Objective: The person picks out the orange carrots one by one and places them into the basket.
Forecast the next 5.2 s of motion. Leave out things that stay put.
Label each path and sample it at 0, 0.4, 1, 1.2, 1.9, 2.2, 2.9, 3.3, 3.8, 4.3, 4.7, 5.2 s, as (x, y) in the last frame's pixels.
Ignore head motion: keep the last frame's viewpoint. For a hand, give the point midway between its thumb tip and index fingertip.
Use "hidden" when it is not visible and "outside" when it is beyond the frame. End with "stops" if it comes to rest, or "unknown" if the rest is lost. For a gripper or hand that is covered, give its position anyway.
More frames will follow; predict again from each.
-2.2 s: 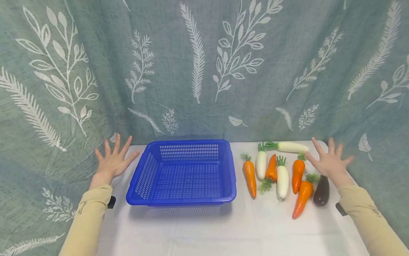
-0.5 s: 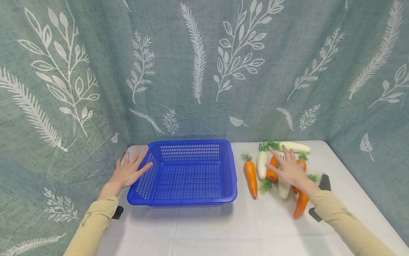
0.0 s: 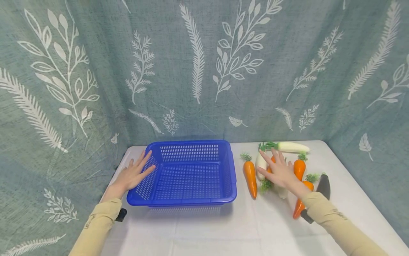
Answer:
right hand: (249, 158) (243, 160) (236, 159) (236, 158) (235, 160) (234, 161) (234, 164) (233, 164) (233, 164) (234, 164) (238, 162) (243, 158)

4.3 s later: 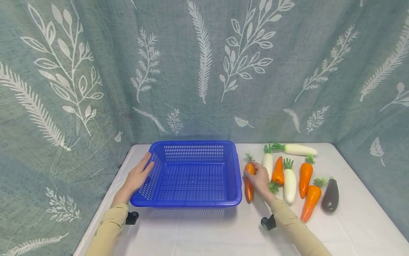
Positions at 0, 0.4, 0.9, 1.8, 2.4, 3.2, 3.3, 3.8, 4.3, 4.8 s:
orange carrot with green top: (249, 180) (251, 179) (255, 174) (257, 168) (250, 167) (234, 166) (232, 167) (221, 169) (211, 172) (205, 176)
right hand: (239, 166) (243, 164) (248, 160) (250, 153) (245, 151) (229, 152) (227, 152) (215, 155) (206, 158) (201, 161)

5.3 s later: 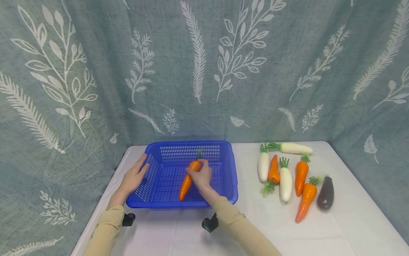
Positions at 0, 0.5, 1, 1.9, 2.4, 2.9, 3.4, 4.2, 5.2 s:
orange carrot with green top: (189, 178) (189, 181) (192, 184) (182, 184) (168, 183) stops
right hand: (185, 164) (185, 168) (188, 172) (181, 175) (176, 177) (177, 176) (177, 175) (176, 171) (183, 165)

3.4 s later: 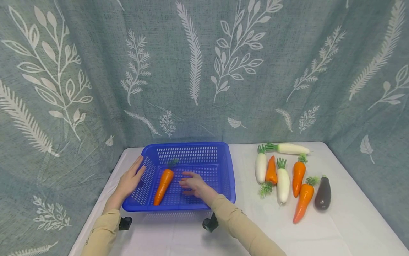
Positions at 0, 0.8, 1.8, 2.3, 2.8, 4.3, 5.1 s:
right hand: (174, 177) (173, 173) (180, 167) (188, 166) (193, 164) (227, 160) (255, 162)

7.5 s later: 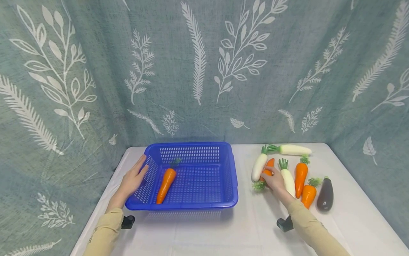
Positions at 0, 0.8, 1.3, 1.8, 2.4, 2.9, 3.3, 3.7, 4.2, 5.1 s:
orange carrot with green top: (267, 171) (267, 171) (268, 171) (269, 170) (271, 168) (270, 166) (269, 162) (270, 159) (265, 158) (252, 156)
right hand: (254, 170) (253, 170) (254, 170) (256, 170) (258, 167) (257, 165) (257, 160) (257, 157) (254, 157) (241, 155)

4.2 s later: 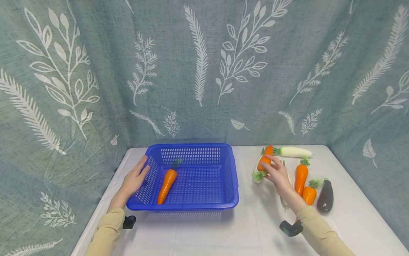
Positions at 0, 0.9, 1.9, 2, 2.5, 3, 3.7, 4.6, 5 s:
orange carrot with green top: (265, 159) (252, 158) (232, 158) (231, 158) (222, 160) (214, 161) (206, 163) (190, 170) (185, 173)
right hand: (254, 158) (242, 156) (222, 157) (221, 157) (212, 159) (204, 160) (196, 162) (180, 169) (173, 172)

